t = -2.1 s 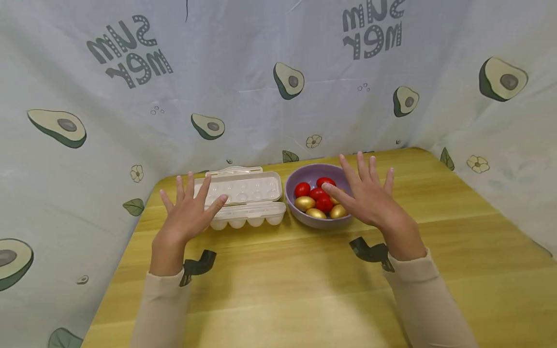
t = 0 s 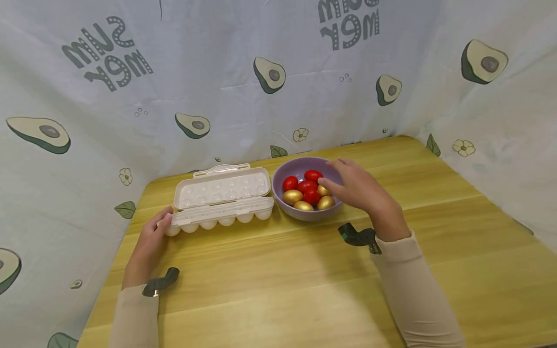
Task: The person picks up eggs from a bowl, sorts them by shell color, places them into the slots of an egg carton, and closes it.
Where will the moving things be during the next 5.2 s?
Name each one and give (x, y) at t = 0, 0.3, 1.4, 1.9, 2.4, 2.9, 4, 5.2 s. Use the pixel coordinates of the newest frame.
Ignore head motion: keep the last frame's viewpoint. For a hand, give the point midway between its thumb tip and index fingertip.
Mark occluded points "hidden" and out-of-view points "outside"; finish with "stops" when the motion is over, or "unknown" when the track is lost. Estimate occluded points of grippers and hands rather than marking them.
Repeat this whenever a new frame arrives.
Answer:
left hand: (178, 212) (179, 215) (179, 217) (185, 224) stops

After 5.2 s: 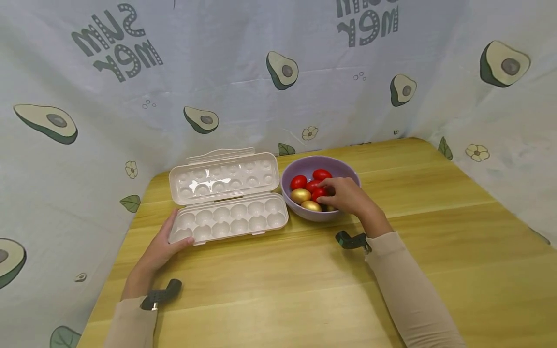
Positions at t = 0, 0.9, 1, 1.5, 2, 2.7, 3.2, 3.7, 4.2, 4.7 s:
red egg: (319, 194) (320, 192) (319, 191) (318, 189) (316, 185) (301, 183) (292, 188) (284, 194) (277, 200) (276, 208)
right hand: (329, 196) (329, 191) (329, 191) (328, 188) (326, 185) (311, 184) (301, 187) (294, 192) (287, 200) (284, 208)

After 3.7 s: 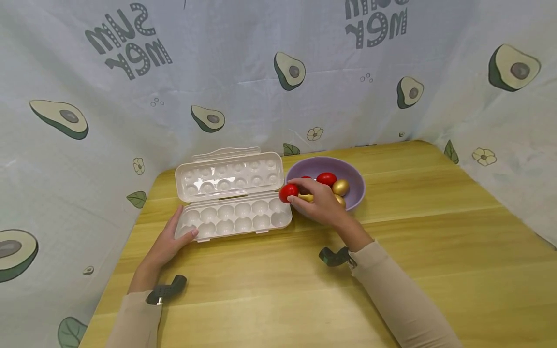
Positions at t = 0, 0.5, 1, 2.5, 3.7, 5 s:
red egg: (289, 193) (282, 200) (280, 207) (279, 217) stops
right hand: (299, 192) (292, 200) (289, 207) (290, 219) (289, 212) (319, 177)

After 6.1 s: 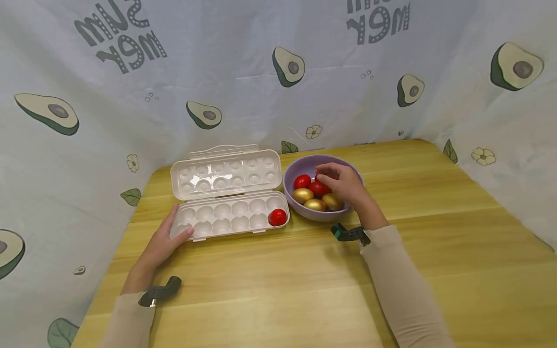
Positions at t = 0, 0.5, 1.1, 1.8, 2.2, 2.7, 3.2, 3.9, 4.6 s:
right hand: (328, 174) (327, 177) (329, 178) (325, 185) (324, 189) (325, 191) (325, 191) (324, 186) (323, 183)

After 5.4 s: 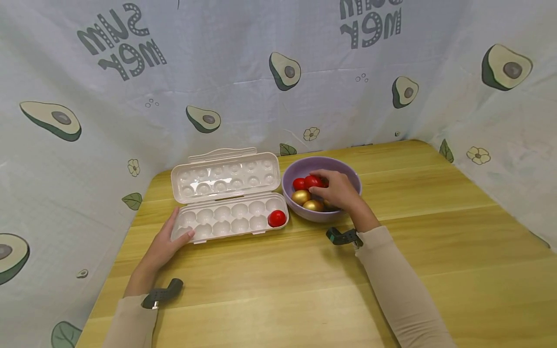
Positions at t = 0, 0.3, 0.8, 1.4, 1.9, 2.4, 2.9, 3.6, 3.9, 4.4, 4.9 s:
red egg: (312, 183) (312, 182) (313, 181) (313, 180) (313, 178) (311, 178) (310, 175) (302, 175) (299, 177) (294, 178) (291, 180)
right hand: (321, 182) (321, 182) (321, 181) (323, 181) (321, 179) (319, 179) (318, 175) (311, 175) (308, 176) (304, 176) (299, 178)

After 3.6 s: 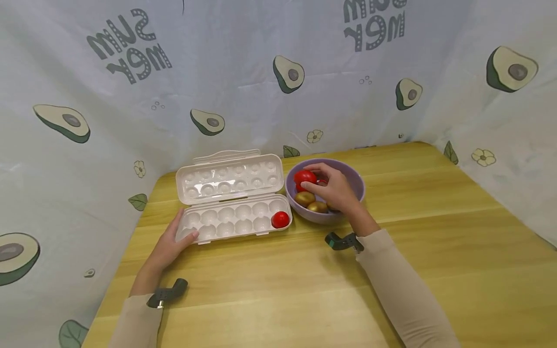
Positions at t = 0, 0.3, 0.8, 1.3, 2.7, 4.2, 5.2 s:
red egg: (305, 178) (302, 180) (297, 181) (294, 183) (286, 190) (274, 199) (265, 208)
right hand: (314, 178) (311, 179) (307, 180) (302, 181) (294, 189) (283, 198) (272, 208)

